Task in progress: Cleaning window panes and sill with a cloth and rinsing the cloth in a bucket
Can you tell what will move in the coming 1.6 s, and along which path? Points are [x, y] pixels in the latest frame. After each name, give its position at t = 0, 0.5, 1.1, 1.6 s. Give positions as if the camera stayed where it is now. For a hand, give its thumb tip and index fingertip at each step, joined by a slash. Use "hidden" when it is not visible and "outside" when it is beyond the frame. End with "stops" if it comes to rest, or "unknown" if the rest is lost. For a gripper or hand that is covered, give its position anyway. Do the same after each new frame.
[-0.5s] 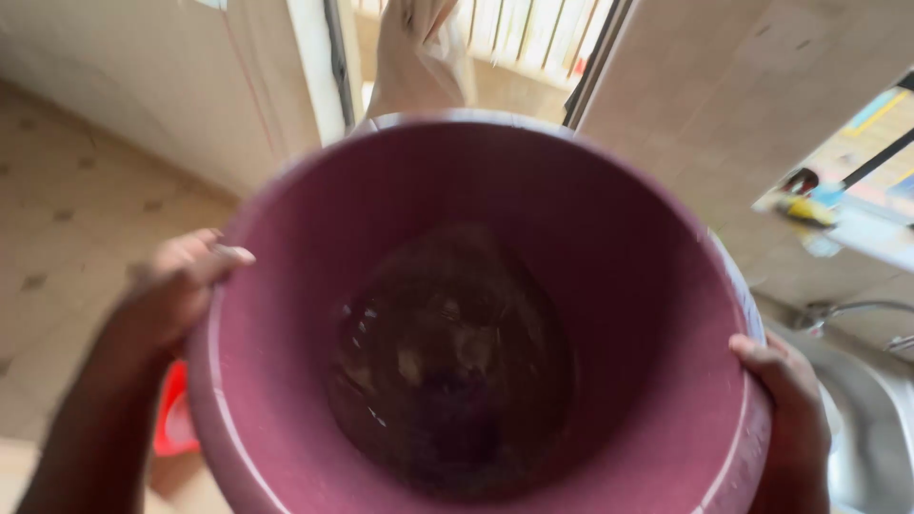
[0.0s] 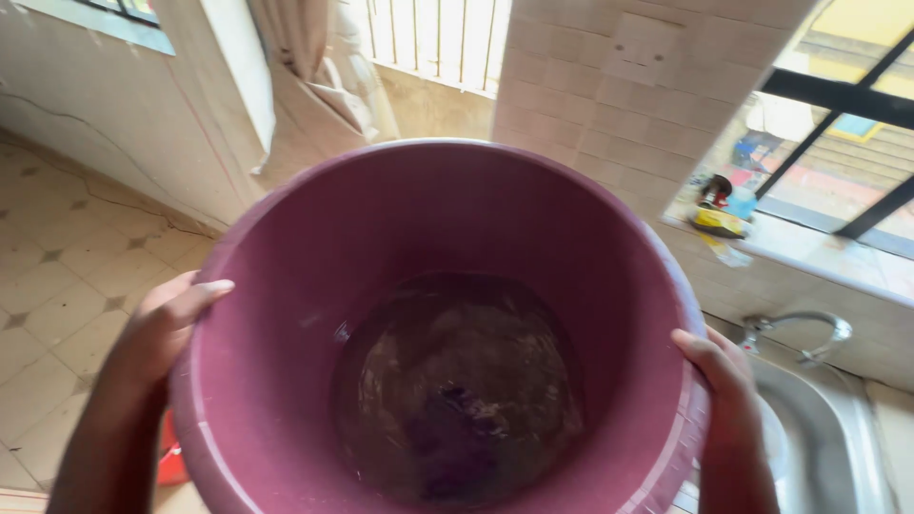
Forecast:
large purple plastic basin: [443, 357] [486, 342] [525, 338] [511, 338]
left hand: [229, 288]/[228, 300] [256, 326]/[266, 337] [317, 401]/[256, 367] outside/[224, 484]
right hand: [679, 339]/[656, 342] [688, 264]/[653, 264] [717, 226]/[696, 240] [541, 341]/[531, 319]

